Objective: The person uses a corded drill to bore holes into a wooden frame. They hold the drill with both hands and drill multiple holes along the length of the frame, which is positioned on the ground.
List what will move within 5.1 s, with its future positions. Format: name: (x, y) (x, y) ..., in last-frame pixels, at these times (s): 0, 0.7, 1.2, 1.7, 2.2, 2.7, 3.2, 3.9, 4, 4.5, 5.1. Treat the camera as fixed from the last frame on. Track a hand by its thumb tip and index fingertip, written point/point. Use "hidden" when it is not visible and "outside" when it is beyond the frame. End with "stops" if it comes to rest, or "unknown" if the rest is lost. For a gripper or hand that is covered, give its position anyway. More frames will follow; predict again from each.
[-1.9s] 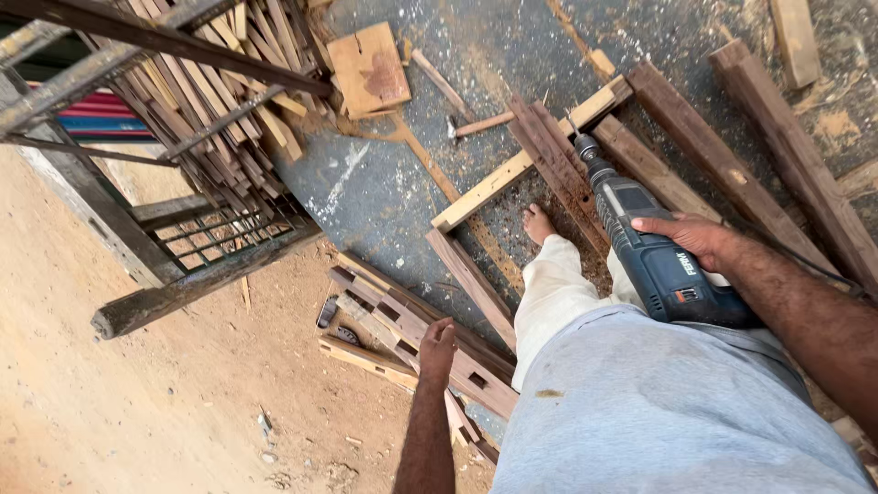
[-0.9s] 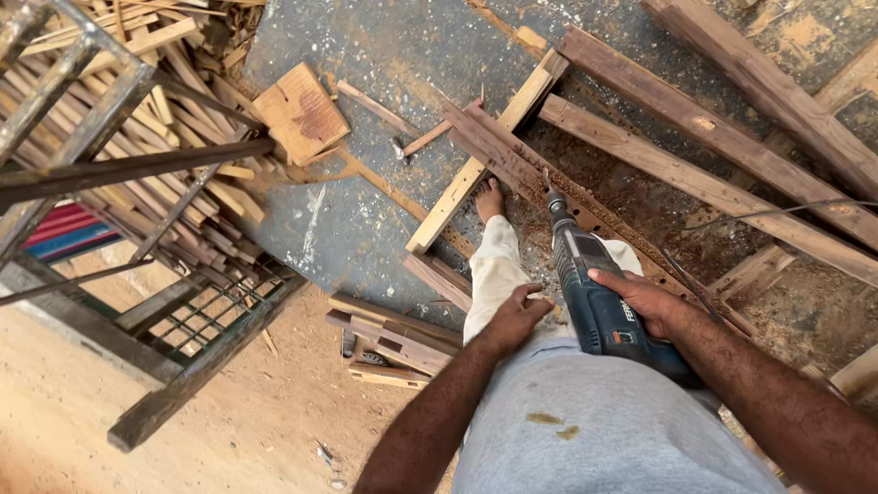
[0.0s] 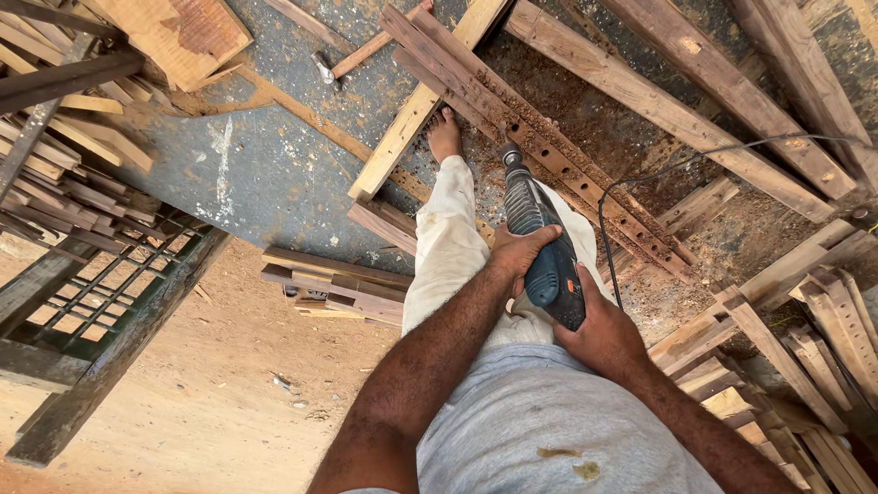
blue corded power drill: (539, 240) (533, 227) (529, 221) (530, 213) (540, 216) (537, 217) (530, 215) (533, 217) (536, 209) (531, 207) (536, 215)
left hand: (558, 224)/(535, 222) (553, 218)/(525, 215) (549, 224)/(498, 208) (555, 236)/(517, 202) (542, 232)/(512, 206) (534, 228)/(510, 211) (528, 228)/(505, 215) (518, 222)/(508, 213) (522, 220)/(514, 210) (524, 234)/(523, 218) (523, 228)/(510, 212)
right hand: (553, 322)/(584, 261) (551, 313)/(578, 252) (549, 298)/(571, 243) (543, 304)/(571, 243) (556, 304)/(571, 240) (550, 300)/(567, 233) (554, 298)/(562, 238) (555, 293)/(559, 236) (549, 292)/(560, 234) (559, 292)/(562, 234) (555, 291)/(563, 241)

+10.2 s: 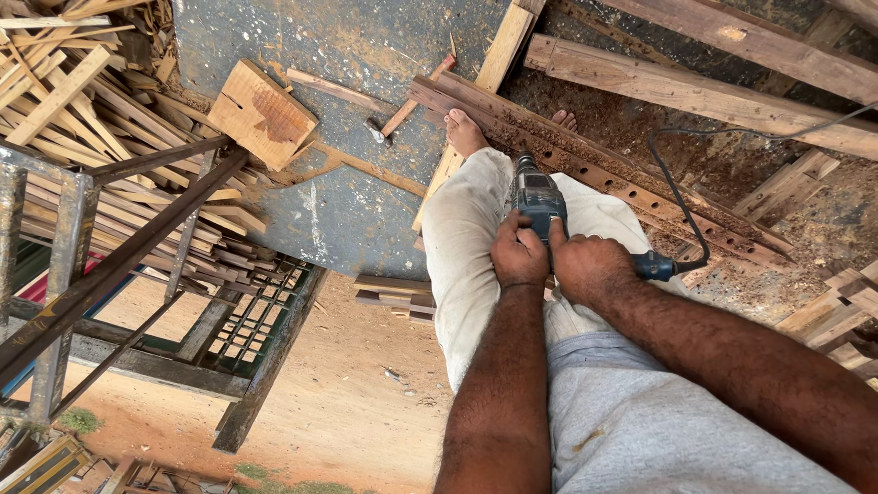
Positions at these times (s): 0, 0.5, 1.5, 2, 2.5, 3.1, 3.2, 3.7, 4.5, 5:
right hand: (567, 271)/(562, 220) (569, 278)/(559, 216) (568, 261)/(556, 220) (567, 256)/(555, 215) (561, 248)/(551, 209) (564, 254)/(555, 213) (565, 258)/(555, 214) (563, 250)/(553, 207) stops

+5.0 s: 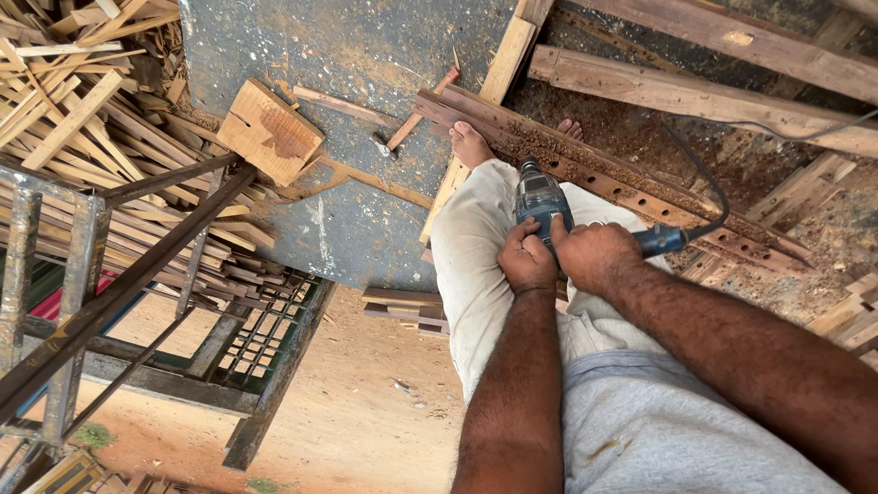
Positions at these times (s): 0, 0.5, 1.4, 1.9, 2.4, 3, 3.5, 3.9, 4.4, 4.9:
left hand: (527, 234)/(533, 221) (527, 234)/(534, 221) (527, 237)/(534, 224) (525, 234)/(531, 223) (526, 235)/(532, 221) (528, 232)/(533, 221) (527, 234)/(530, 217) (524, 241)/(527, 226) (526, 249)/(529, 236) (537, 213)/(527, 211)

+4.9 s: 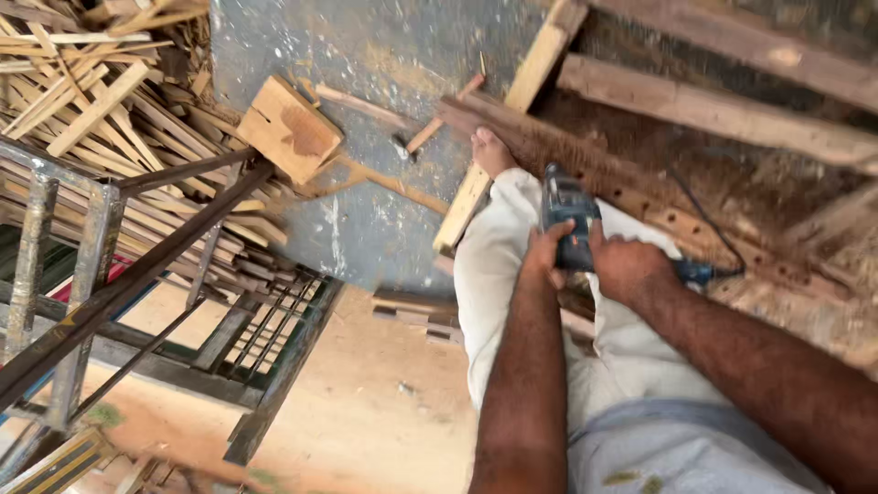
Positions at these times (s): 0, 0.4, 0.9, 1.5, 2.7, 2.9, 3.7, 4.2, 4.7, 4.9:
blue corded power drill: (569, 220) (575, 277) (692, 334) (863, 373) (580, 415) (579, 401) (536, 320) (522, 301) (520, 304) (520, 310)
dark wooden frame beam with drilled holes: (628, 196) (628, 196) (628, 196) (628, 196) (628, 196) (628, 196) (662, 195) (642, 218) (666, 243) (661, 236)
left hand: (568, 242)/(556, 239) (569, 283)/(567, 270) (581, 345)/(584, 327) (400, 403)/(400, 388) (522, 351)/(593, 349) (530, 348)/(585, 351) (502, 309)/(551, 305) (492, 321)/(547, 288) (493, 315)/(542, 299) (493, 317)/(538, 305)
right hand: (606, 286)/(599, 242) (627, 338)/(606, 286) (756, 428)/(759, 351) (849, 461)/outside outside/(652, 458) outside/(640, 444) (620, 181)/(640, 167) (568, 171)/(591, 169) (602, 204)/(621, 200) (606, 197)/(625, 198)

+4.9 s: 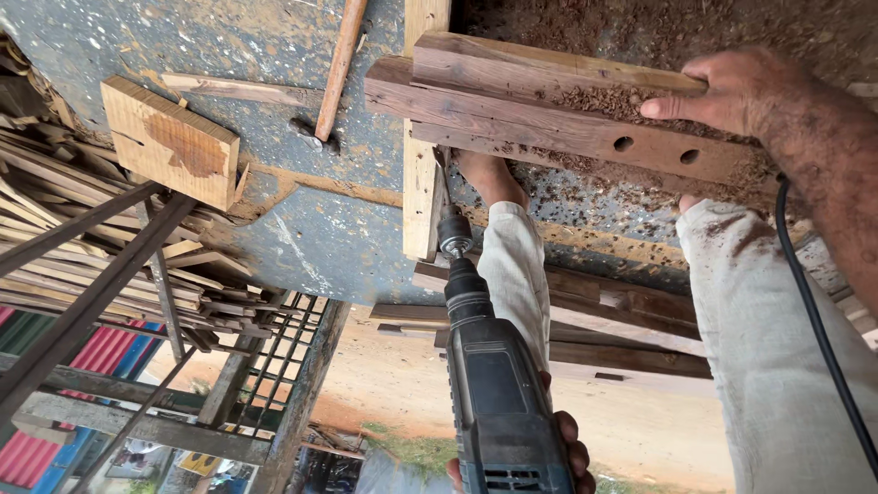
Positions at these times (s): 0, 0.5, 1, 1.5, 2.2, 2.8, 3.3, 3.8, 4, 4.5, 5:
blue corded power drill: (502, 409) (504, 407) (559, 471) outside outside outside outside outside outside outside outside
dark wooden frame beam with drilled holes: (775, 165) (796, 148) (755, 147) stops
left hand: (447, 450)/(538, 378) (448, 443)/(532, 383) (490, 418)/(586, 414) (610, 478)/(677, 471) (604, 470)/(671, 448) (604, 474)/(676, 460) (597, 466)/(661, 439) (596, 474)/(667, 451) (599, 475)/(669, 451) outside/(533, 440) outside/(526, 465)
right hand: (647, 114)/(689, 95) (662, 112)/(713, 42) outside/(638, 488) outside outside outside outside outside outside outside outside

